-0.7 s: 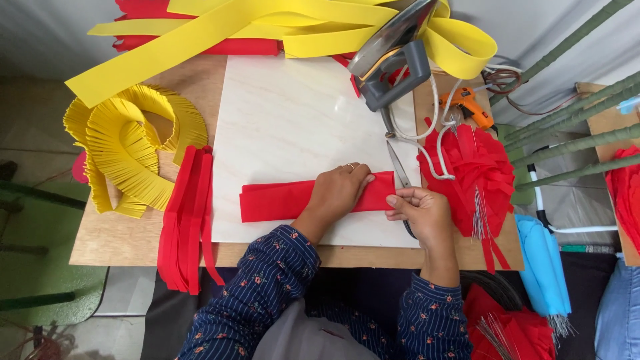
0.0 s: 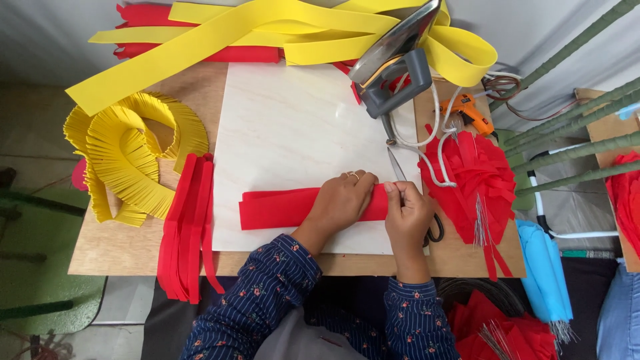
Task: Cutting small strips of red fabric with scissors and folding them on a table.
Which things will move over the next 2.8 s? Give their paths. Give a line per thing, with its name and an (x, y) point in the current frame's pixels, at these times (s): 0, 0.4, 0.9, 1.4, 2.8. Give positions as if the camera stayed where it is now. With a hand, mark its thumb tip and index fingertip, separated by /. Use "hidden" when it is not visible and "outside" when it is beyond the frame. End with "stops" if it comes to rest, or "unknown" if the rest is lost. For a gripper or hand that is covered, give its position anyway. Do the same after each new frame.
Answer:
black-handled scissors: (402, 178) (402, 178) (402, 178) (402, 178) (409, 189)
left hand: (373, 188)/(370, 187) (384, 187)/(380, 185) stops
right hand: (391, 179)/(387, 194) (395, 182)/(389, 194) (402, 184)/(394, 196) (393, 204)/(394, 204) (422, 217)/(429, 204)

